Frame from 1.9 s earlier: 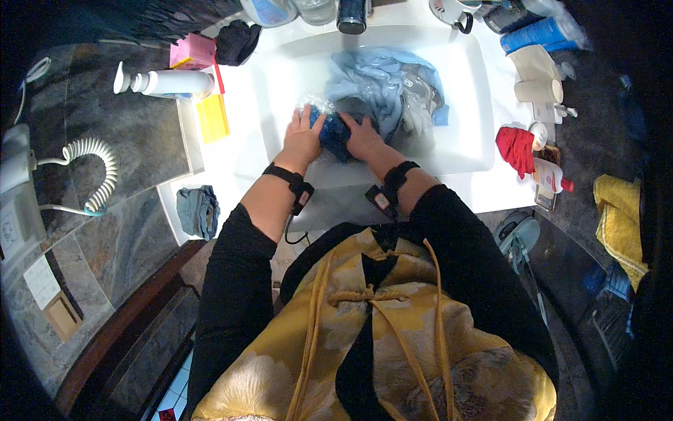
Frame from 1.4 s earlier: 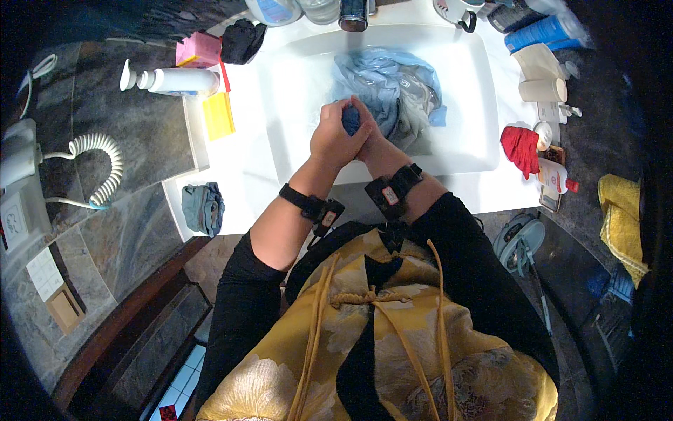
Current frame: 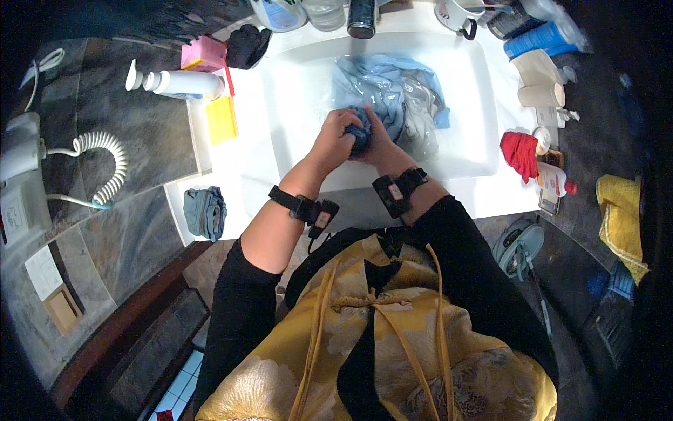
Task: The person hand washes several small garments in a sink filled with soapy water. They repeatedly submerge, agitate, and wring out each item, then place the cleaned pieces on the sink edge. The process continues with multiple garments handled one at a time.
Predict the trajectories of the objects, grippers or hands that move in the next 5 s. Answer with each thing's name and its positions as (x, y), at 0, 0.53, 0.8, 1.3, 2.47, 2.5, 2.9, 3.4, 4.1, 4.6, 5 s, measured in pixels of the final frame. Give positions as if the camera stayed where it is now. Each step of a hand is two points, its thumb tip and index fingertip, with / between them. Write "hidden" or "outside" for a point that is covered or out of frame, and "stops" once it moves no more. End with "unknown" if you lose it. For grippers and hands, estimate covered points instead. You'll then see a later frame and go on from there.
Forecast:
dark blue underwear: (359, 129) (353, 128) (349, 149) (343, 134) (341, 116) (341, 118) (339, 116) (334, 107) (343, 107) (317, 133) (320, 135)
left hand: (348, 134)/(357, 126) (365, 128)/(352, 130) (351, 125)/(340, 128) (341, 153)/(336, 133) (338, 129)/(332, 90) (342, 129)/(336, 89) (324, 88)/(310, 70) (328, 119)/(308, 99) (318, 121)/(319, 99) (317, 91)/(332, 109) (334, 99)/(344, 92)
right hand: (367, 106)/(341, 114) (357, 112)/(336, 114) (353, 119)/(342, 123) (366, 136)/(358, 119) (370, 92)/(360, 82) (364, 88)/(353, 78) (342, 90)/(320, 97) (339, 105)/(339, 98) (332, 102)/(326, 110) (317, 114)/(302, 134) (304, 142)/(305, 140)

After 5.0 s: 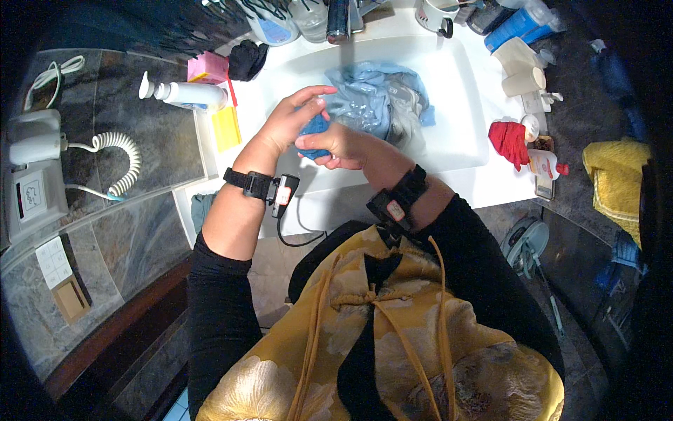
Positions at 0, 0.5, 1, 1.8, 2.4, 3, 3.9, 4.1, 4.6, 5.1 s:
dark blue underwear: (313, 135) (324, 139) (316, 128) (311, 144) (330, 137) (326, 127) (338, 132) (341, 133) (334, 126) (320, 130)
left hand: (324, 102)/(334, 95) (329, 119)/(330, 116) (290, 93)/(323, 104) (330, 119)/(341, 105) (330, 107)/(332, 110) (319, 104)/(321, 96) (340, 107)/(342, 102) (337, 110)/(339, 104) (317, 102)/(316, 105) (311, 138)/(305, 103)
right hand: (299, 141)/(301, 141) (305, 157)/(305, 146) (310, 131)/(306, 148) (294, 166)/(298, 162) (313, 153)/(316, 143) (334, 133)/(314, 155) (318, 156)/(317, 134) (323, 154)/(325, 134) (324, 129)/(334, 126) (329, 84)/(318, 106)

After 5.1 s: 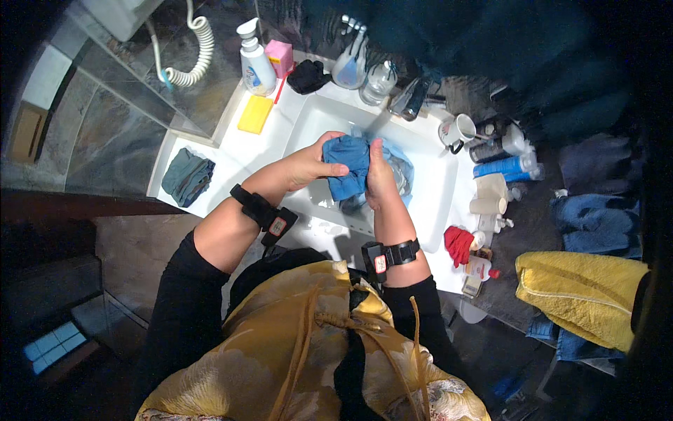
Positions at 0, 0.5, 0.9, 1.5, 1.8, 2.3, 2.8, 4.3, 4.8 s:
dark blue underwear: (347, 164) (333, 161) (324, 166) (348, 146) (338, 139) (294, 176) (307, 170) (371, 137) (354, 166)
left hand: (345, 164)/(347, 139) (286, 114)/(330, 127) (312, 151)/(326, 134) (276, 113)/(285, 110) (287, 106)/(291, 103) (337, 143)/(340, 152) (320, 112)/(336, 124) (327, 140)/(323, 105) (331, 170)/(332, 137)
right hand: (378, 138)/(350, 147) (397, 139)/(379, 142) (361, 156)/(360, 141) (439, 141)/(443, 130) (419, 140)/(412, 138) (314, 190)/(328, 131) (387, 142)/(385, 144) (408, 142)/(385, 102) (406, 148)/(387, 112)

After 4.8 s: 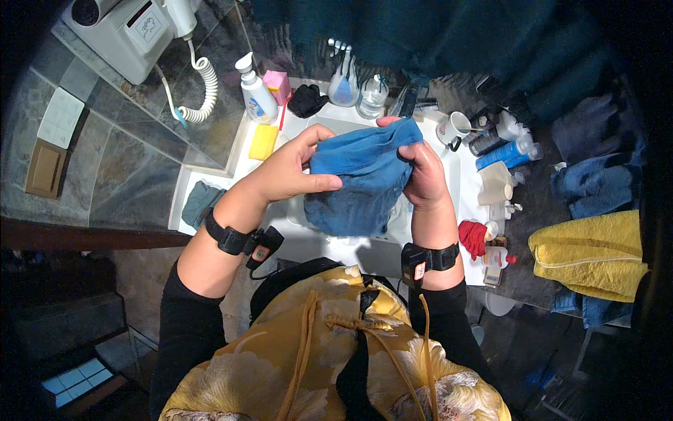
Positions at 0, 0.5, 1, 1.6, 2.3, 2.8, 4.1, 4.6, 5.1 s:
dark blue underwear: (360, 175) (347, 165) (339, 175) (355, 202) (352, 198) (342, 166) (369, 185) (343, 166) (309, 192)
left hand: (339, 181)/(337, 152) (320, 153)/(318, 128) (316, 185)/(316, 148) (314, 191)/(318, 165) (309, 189)/(300, 177) (304, 164)/(317, 142) (421, 217)/(422, 187) (301, 150)/(296, 141) (308, 179)/(320, 177)
right hand: (402, 151)/(381, 122) (391, 160)/(384, 128) (381, 176)/(393, 169) (392, 174)/(399, 163) (380, 177)/(382, 158) (371, 148)/(379, 147) (377, 162)/(345, 155) (385, 161)/(361, 154) (323, 173)/(308, 179)

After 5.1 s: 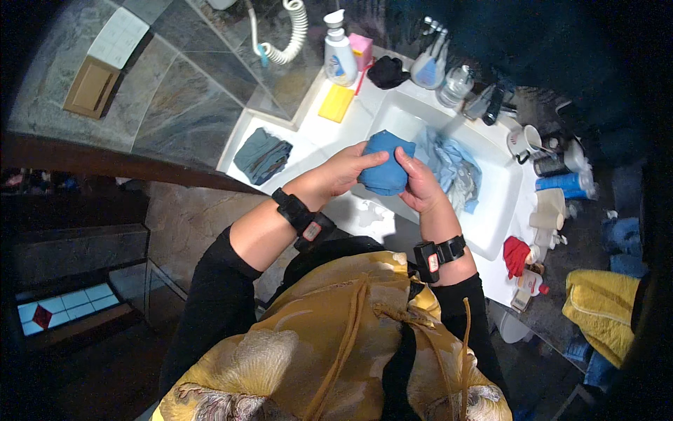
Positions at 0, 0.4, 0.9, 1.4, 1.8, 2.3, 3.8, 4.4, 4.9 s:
dark blue underwear: (385, 163) (338, 153) (260, 151) (266, 149) (264, 147) (267, 146) (259, 154) stops
pale gray-blue underwear: (442, 171) (442, 171) (442, 171) (442, 171) (434, 165) (444, 145) (465, 143) (440, 159) (443, 161)
left hand: (384, 150)/(394, 151) (328, 140)/(333, 138) (247, 143)/(235, 131) (273, 146)/(260, 129) (273, 145)/(261, 131) (282, 146)/(269, 129) (437, 186)/(429, 169) (399, 190)/(405, 170) (386, 184)/(403, 168)
right hand: (400, 148)/(380, 150) (389, 162)/(380, 146) (452, 168)/(445, 164) (437, 188)/(434, 189) (416, 188)/(421, 191) (462, 167)/(468, 160) (438, 174)/(422, 162) (410, 187)/(416, 177) (423, 193)/(422, 180)

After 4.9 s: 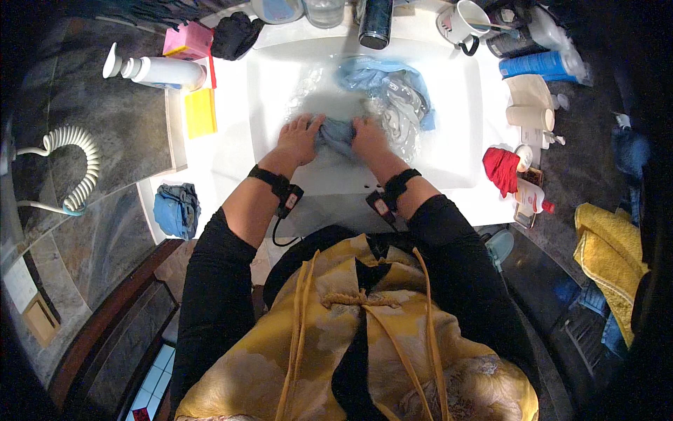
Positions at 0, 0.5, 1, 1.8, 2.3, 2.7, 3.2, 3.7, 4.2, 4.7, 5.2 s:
pale gray-blue underwear: (336, 136) (337, 141) (331, 145) (346, 129) (330, 133) (339, 137) (341, 145) (314, 130) (314, 140) (324, 135) (340, 128)
left hand: (312, 149)/(322, 119) (308, 157)/(307, 129) (301, 155)/(307, 128) (344, 155)/(336, 120) (323, 165)/(332, 139) (317, 150)/(324, 127) (327, 133)/(327, 119) (285, 110)/(282, 89) (293, 158)/(296, 131) (243, 114)/(241, 100) (308, 138)/(306, 132)
right hand: (361, 133)/(354, 119) (370, 124)/(363, 115) (356, 134)/(344, 124) (376, 111)/(363, 99) (348, 145)/(344, 139) (367, 141)/(362, 138) (375, 130)/(365, 125) (371, 149)/(376, 145) (346, 151)/(352, 140) (394, 137)/(397, 135) (361, 130)/(368, 118)

